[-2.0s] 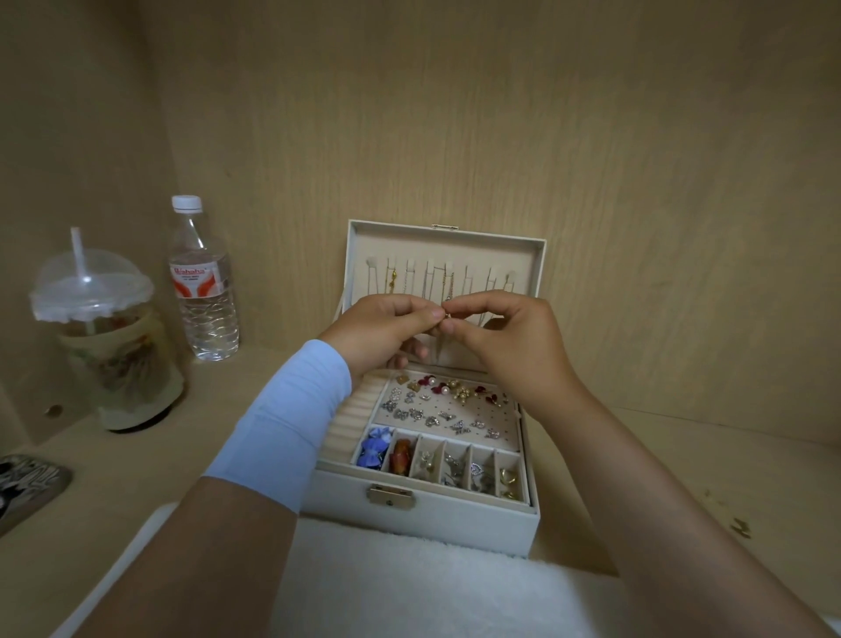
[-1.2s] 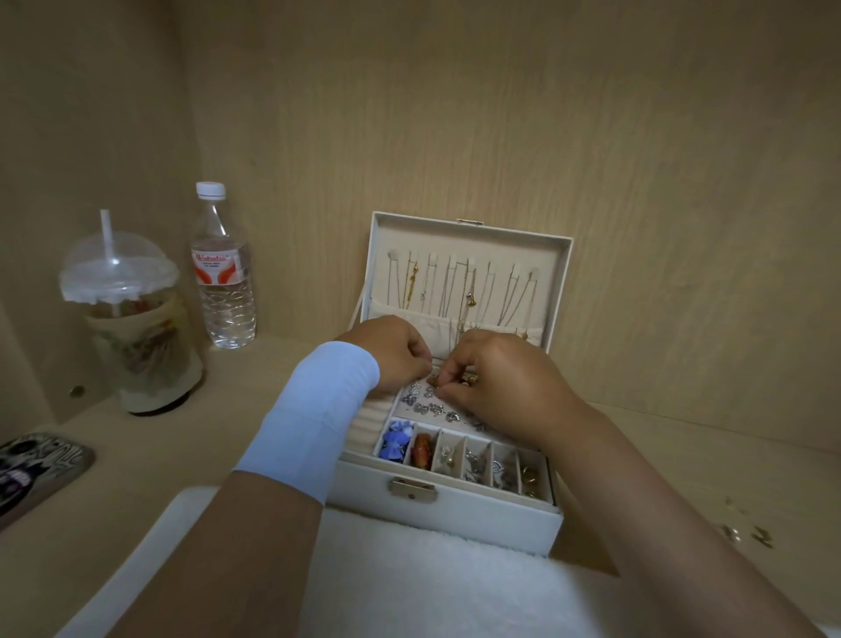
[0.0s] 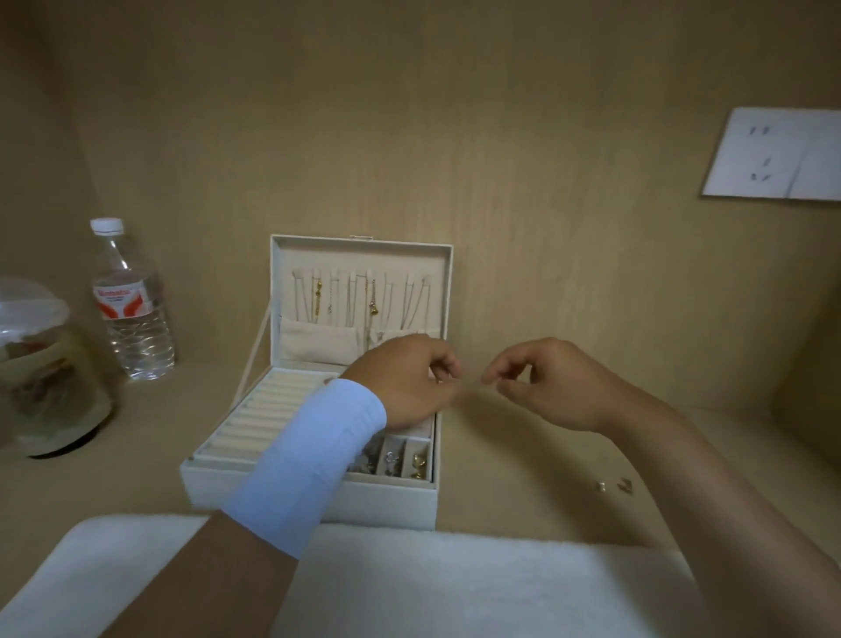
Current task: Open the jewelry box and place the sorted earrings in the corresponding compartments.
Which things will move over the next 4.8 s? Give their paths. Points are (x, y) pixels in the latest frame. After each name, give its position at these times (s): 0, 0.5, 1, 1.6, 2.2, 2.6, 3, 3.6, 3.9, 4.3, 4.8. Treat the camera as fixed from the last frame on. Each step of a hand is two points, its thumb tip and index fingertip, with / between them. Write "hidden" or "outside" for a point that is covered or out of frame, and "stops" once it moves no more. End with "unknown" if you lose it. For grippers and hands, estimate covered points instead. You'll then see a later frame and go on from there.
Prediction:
pearl stud earring: (601, 485) (601, 485) (599, 464) (529, 419) (418, 394) (422, 397) (414, 392) hidden hidden hidden hidden
pearl stud earring: (603, 489) (603, 489) (599, 479) (507, 391) (400, 353) (402, 348) (408, 353) (416, 335) (411, 385) (413, 395) (413, 399)
left hand: (462, 383)/(464, 377) (596, 489)/(597, 484) (614, 497)/(606, 480) (508, 394)/(508, 394) (396, 357)/(404, 349) (402, 350)/(403, 346) (403, 355)/(410, 348) (414, 332)/(417, 353) (412, 380)/(414, 375) (408, 394)/(415, 397) (406, 401)/(416, 403)
right hand: (500, 384)/(483, 383) (626, 486)/(606, 473) (603, 462)/(592, 458) (541, 424)/(529, 423) (425, 396)/(418, 391) (433, 391)/(419, 393) (424, 393)/(409, 390) (421, 340)/(423, 332) (423, 400)/(418, 395) (419, 406)/(413, 402) (419, 407)/(415, 403)

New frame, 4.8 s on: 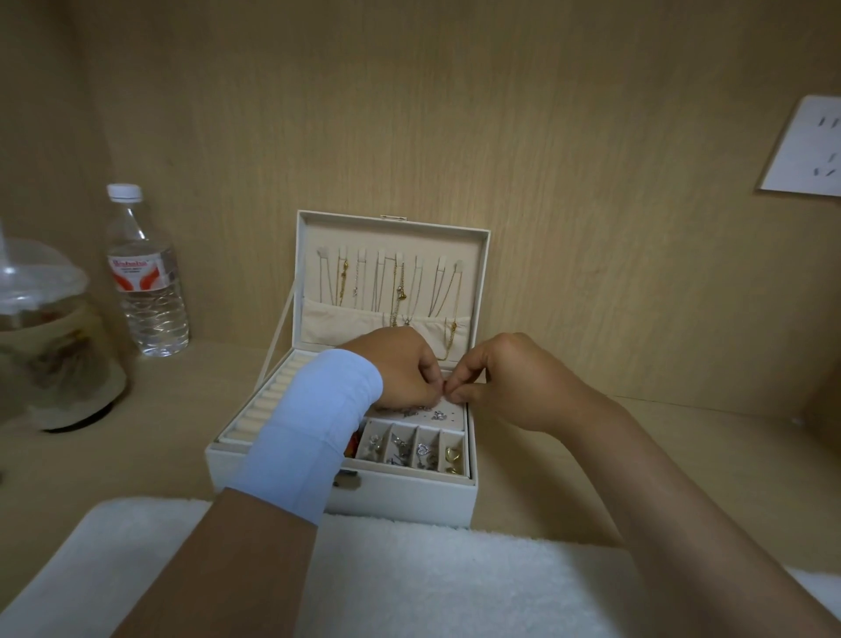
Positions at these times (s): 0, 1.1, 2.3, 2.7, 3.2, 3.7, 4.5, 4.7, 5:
tiny gold stud earring: hidden hidden hidden (641, 475) (643, 462) (572, 402) (413, 352) (414, 347) (410, 337)
tiny gold stud earring: hidden hidden (644, 462) (644, 451) (641, 447) (581, 406) (419, 351) (418, 345) (413, 334)
left hand: (436, 391)/(446, 393) (489, 371)/(493, 378) (628, 477)/(629, 476) (619, 472)/(624, 469) (645, 466)/(642, 469) (567, 397)/(571, 399) (415, 357)/(416, 349) (412, 350)/(415, 344) (405, 338)/(411, 338)
right hand: (449, 398)/(445, 394) (529, 370)/(517, 362) (639, 462)/(644, 460) (641, 446)/(648, 453) (643, 451)/(635, 449) (589, 420)/(582, 408) (402, 355)/(404, 311) (407, 349)/(405, 309) (413, 344)/(409, 328)

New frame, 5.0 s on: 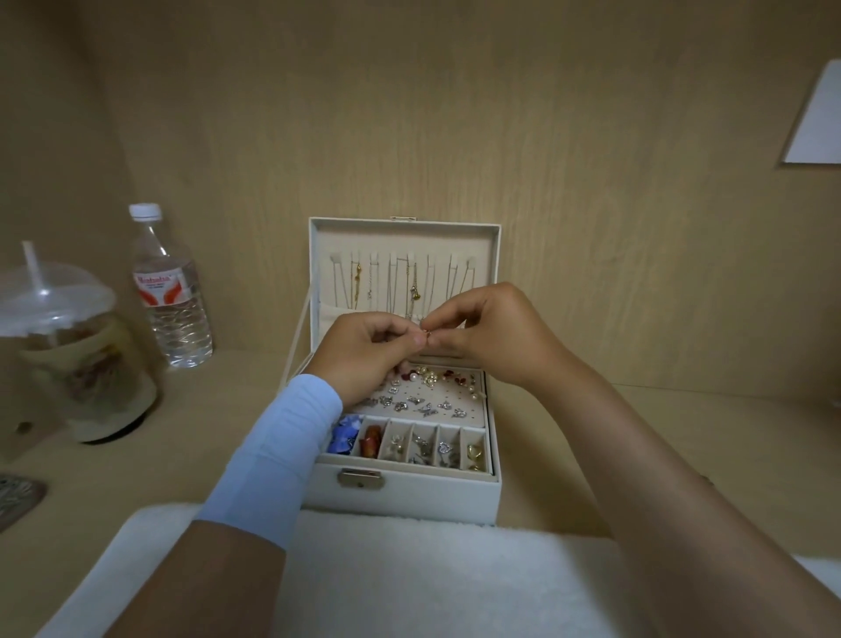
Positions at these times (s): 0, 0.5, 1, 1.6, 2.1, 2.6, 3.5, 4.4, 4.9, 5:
tiny gold stud earring: (426, 337) (436, 346) (436, 345) (452, 340) (453, 351) (452, 383) hidden hidden hidden hidden
tiny gold stud earring: (428, 333) (465, 364) (468, 404) hidden hidden hidden hidden hidden hidden hidden
gold earring: (689, 479) (689, 479) (689, 479) (689, 479) (689, 479) (689, 479) (689, 479) (647, 473) (561, 383) (534, 374)
gold earring: (703, 478) (703, 478) (703, 478) (703, 478) (703, 478) (703, 478) (703, 478) (669, 470) (568, 401) (544, 384)
left hand: (421, 338)/(427, 337) (432, 350)/(437, 345) (428, 345)/(437, 345) (449, 336)/(450, 336) (455, 346)/(452, 332) (448, 382)/(457, 376) (562, 394)/(569, 389) (648, 469)/(645, 469) (557, 381)/(563, 381) (532, 375)/(538, 372)
right hand: (429, 343)/(424, 327) (464, 367)/(463, 364) (471, 404)/(467, 407) (447, 352)/(447, 337) (454, 358)/(456, 354) (468, 401)/(468, 396) (600, 403)/(587, 398) (673, 475)/(680, 470) (586, 409)/(569, 403) (551, 392)/(545, 389)

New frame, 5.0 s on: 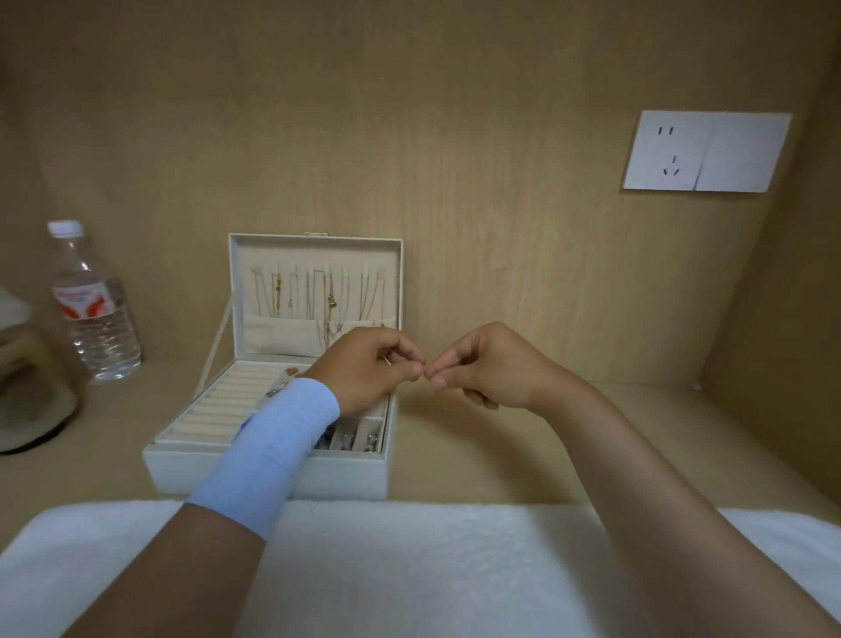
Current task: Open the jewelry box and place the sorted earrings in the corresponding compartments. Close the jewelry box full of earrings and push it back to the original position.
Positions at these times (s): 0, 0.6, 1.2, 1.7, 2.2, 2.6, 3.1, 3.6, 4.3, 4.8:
gold earring: (422, 367) (333, 325) (336, 323) (325, 325) (323, 316) (343, 314) (347, 310) (346, 372) hidden hidden
gold earring: (430, 375) (329, 325) (332, 322) (342, 374) (338, 377) hidden hidden hidden hidden hidden
left hand: (420, 367)/(424, 365) (337, 325)/(341, 322) (342, 324)/(346, 325) (324, 322)/(326, 323) (325, 314)/(327, 315) (342, 310)/(348, 311) (344, 305)/(355, 313) (344, 368)/(348, 366) (327, 332)/(335, 329) (275, 264)/(227, 235)
right hand: (434, 381)/(427, 378) (329, 323)/(336, 337) (342, 327)/(345, 318) (351, 381)/(354, 374) (346, 380)/(355, 386) (343, 326)/(343, 309) (348, 316)/(349, 307) (362, 379)/(360, 382) (378, 323)/(375, 325) (366, 292)/(407, 233)

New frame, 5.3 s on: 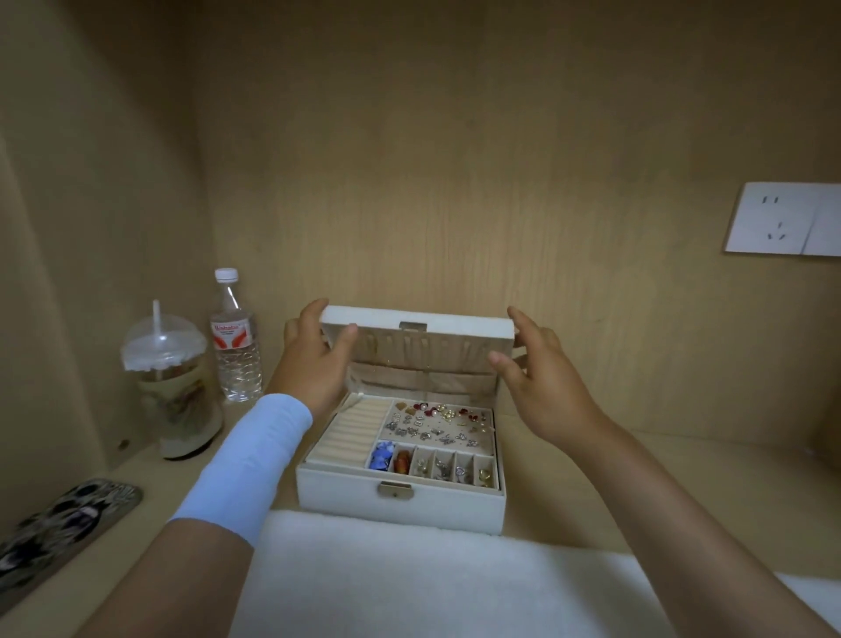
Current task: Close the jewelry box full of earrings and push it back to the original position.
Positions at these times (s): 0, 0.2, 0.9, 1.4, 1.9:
white jewelry box: (410, 421) (405, 444) (401, 453) (399, 431) (398, 416)
left hand: (348, 322)/(326, 296) (334, 367)/(322, 343) (337, 467)/(315, 417) (341, 443)/(322, 397) (346, 427)/(325, 381)
right hand: (493, 350)/(509, 304) (491, 395)/(491, 364) (474, 497)/(476, 440) (458, 467)/(463, 415) (449, 443)/(464, 385)

